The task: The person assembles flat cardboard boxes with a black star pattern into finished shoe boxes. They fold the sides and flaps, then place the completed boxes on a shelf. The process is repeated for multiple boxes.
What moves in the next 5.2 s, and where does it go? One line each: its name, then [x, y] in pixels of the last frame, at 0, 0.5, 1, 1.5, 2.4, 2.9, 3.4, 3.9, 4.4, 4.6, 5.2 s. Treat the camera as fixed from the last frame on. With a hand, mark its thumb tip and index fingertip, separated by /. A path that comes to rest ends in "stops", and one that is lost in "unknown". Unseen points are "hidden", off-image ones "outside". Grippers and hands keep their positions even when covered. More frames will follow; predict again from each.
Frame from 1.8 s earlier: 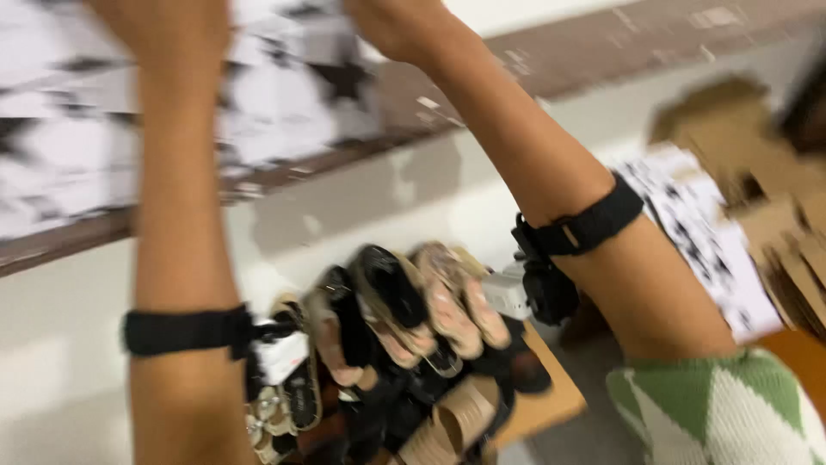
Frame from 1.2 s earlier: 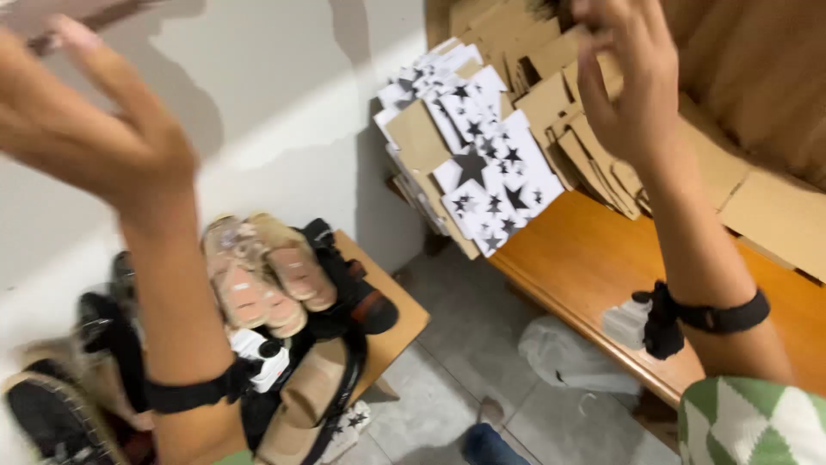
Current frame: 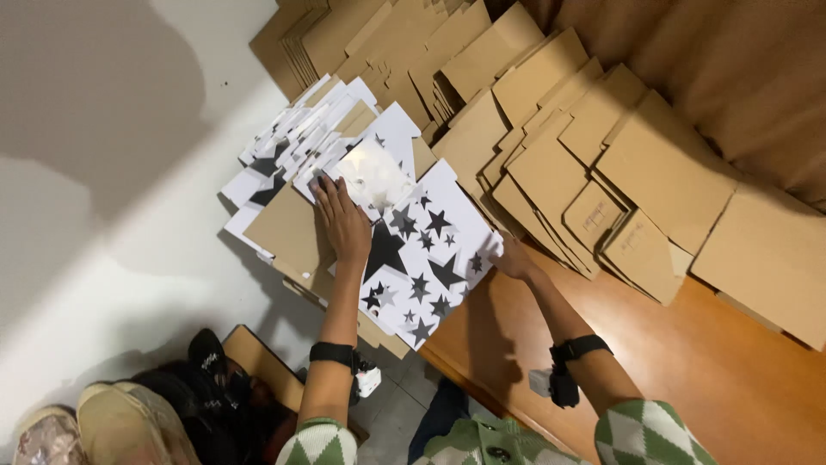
white shoe box with black stars: [403, 232] [399, 226] [411, 228] [482, 287] outside [623, 453] [716, 441] [633, 438] [651, 454] [655, 452] [633, 455]
left hand: [357, 207]/[340, 181] [385, 163]/[364, 144] [387, 158]/[360, 149] [430, 217]/[417, 222] [598, 382]/[573, 346] [560, 389]/[557, 392] [609, 381]/[595, 368] [559, 429]/[533, 410] [568, 447]/[554, 420] [567, 460]/[550, 429] [587, 449]/[562, 430]
right hand: [489, 256]/[500, 230] [493, 252]/[498, 246] [504, 237]/[503, 238] [583, 265]/[579, 260] outside outside outside outside outside outside outside

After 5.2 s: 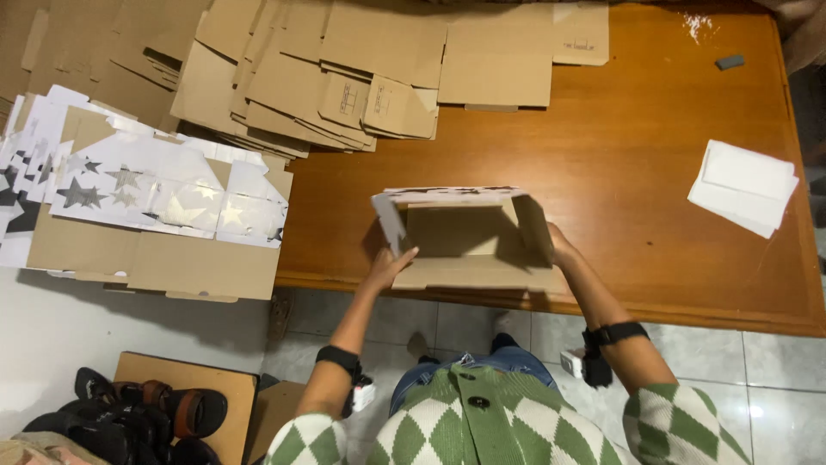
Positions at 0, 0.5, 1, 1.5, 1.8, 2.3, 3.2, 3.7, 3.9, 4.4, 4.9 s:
white shoe box with black stars: [465, 238] [467, 223] [474, 210] [475, 210] [477, 206] [477, 209] [477, 212] [470, 208] stops
left hand: [416, 252]/[408, 256] [413, 245]/[409, 253] [410, 235]/[409, 235] [402, 224]/[400, 195] [418, 227]/[426, 202] [434, 229]/[423, 200] [463, 232]/[446, 214] [466, 226]/[449, 216] [467, 225]/[450, 214] [470, 226]/[452, 215] [456, 214]/[443, 195]
right hand: [534, 213]/[520, 218] [567, 188]/[569, 172] [502, 238]/[515, 218] [495, 236]/[502, 217] [495, 236]/[503, 219] [494, 238]/[500, 218] [504, 226]/[506, 209] [530, 218]/[537, 186] [518, 226]/[507, 203] [508, 221]/[506, 204] [522, 180]/[533, 149]

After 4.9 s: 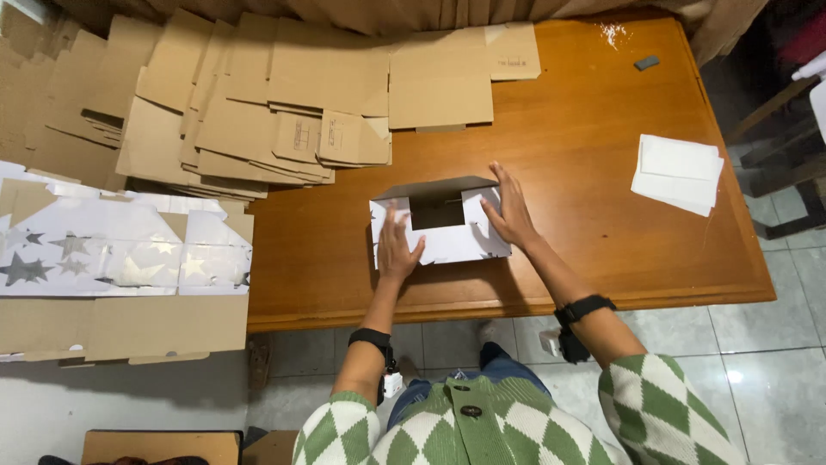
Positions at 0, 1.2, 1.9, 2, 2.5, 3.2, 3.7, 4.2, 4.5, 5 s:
white shoe box with black stars: [439, 223] [433, 223] [443, 237] [444, 223] [450, 215] [444, 204] [440, 204] [440, 206] [438, 214] [442, 215]
left hand: [426, 236]/[411, 218] [405, 222]/[363, 202] [369, 219]/[373, 216] [360, 215]/[371, 214] [392, 245]/[375, 221] [391, 252]/[388, 235] [385, 250]/[382, 239] [389, 252]/[386, 241] [388, 254]/[383, 244] [411, 252]/[390, 224]
right hand: [484, 200]/[492, 169] [469, 216]/[494, 178] [515, 181]/[497, 193] [519, 175]/[503, 188] [507, 224]/[511, 187] [509, 235]/[504, 219] [496, 230]/[512, 189] [499, 132]/[498, 132] [496, 217]/[496, 204] [477, 250]/[481, 225]

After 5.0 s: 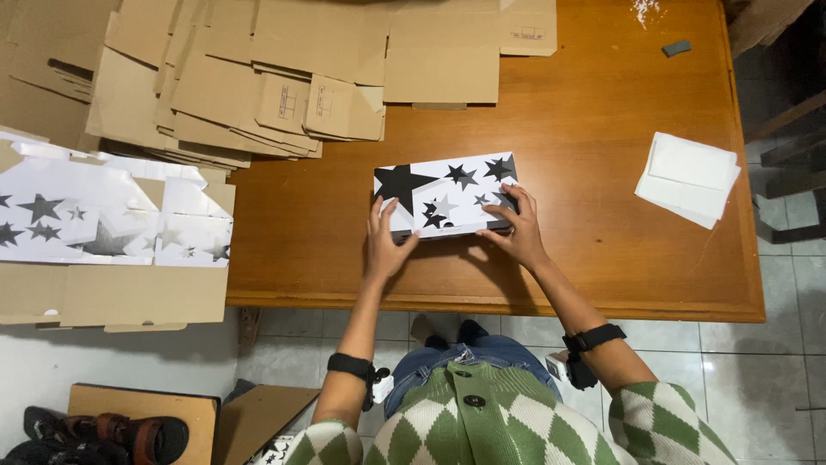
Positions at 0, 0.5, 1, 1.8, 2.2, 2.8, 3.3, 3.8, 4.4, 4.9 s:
white shoe box with black stars: [447, 196] [453, 197] [455, 191] [456, 192] [460, 192] [464, 188] [463, 194] [458, 194] [443, 205] [414, 185]
left hand: [412, 232]/[392, 200] [428, 232]/[412, 209] [429, 228]/[414, 213] [444, 235]/[443, 194] [446, 233]/[445, 192] [450, 231]/[450, 189] [450, 235]/[448, 194] [452, 232]/[445, 197] [433, 239]/[433, 216] [379, 269]/[359, 245]
right hand: [479, 236]/[486, 211] [483, 228]/[491, 212] [484, 225]/[486, 217] [479, 230]/[480, 224] [467, 240]/[464, 227] [467, 239]/[464, 226] [465, 240]/[464, 230] [464, 228]/[472, 221] [497, 206]/[496, 182] [488, 189]/[482, 166]

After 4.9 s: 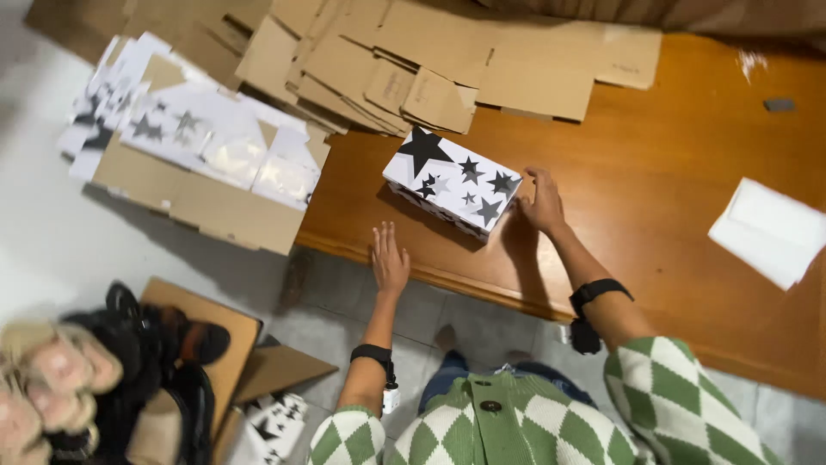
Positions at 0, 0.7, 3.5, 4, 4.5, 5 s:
white shoe box with black stars: [452, 182] [410, 216] hidden hidden hidden hidden
left hand: [401, 249]/[388, 223] [424, 282]/[380, 257] unknown
right hand: [520, 202]/[519, 178] [470, 249]/[458, 199] unknown

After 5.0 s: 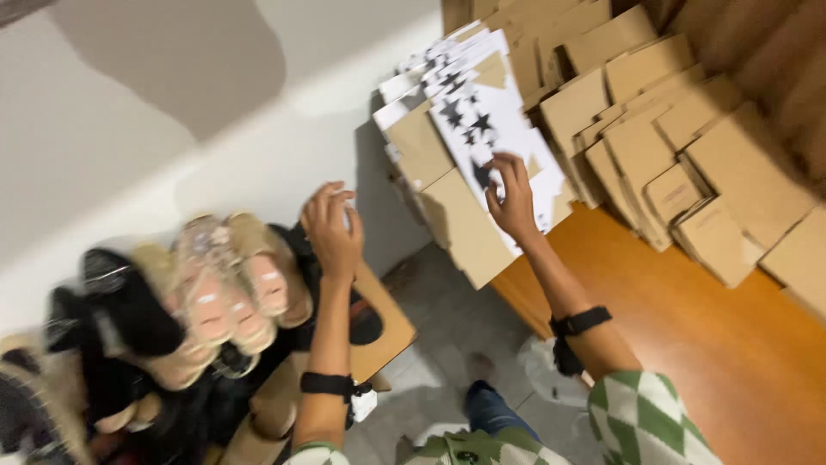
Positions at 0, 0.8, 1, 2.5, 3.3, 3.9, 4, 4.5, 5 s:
white shoe box with black stars: [478, 161] [476, 154] [471, 162] [517, 349] [727, 411] [791, 388] [795, 397] [778, 407] [778, 392]
left hand: [348, 205]/[349, 196] [474, 203]/[449, 181] [467, 205]/[445, 192] [445, 287]/[424, 263] [568, 327]/[552, 320] [622, 344]/[595, 343] [626, 351]/[598, 343] [632, 370]/[613, 355] [609, 353]/[615, 318]
right hand: [494, 184]/[489, 165] [508, 217]/[527, 182] [506, 222]/[534, 187] [552, 344]/[558, 336] [734, 442]/[729, 433] outside outside/[819, 401] outside/[780, 385] outside/[810, 405]

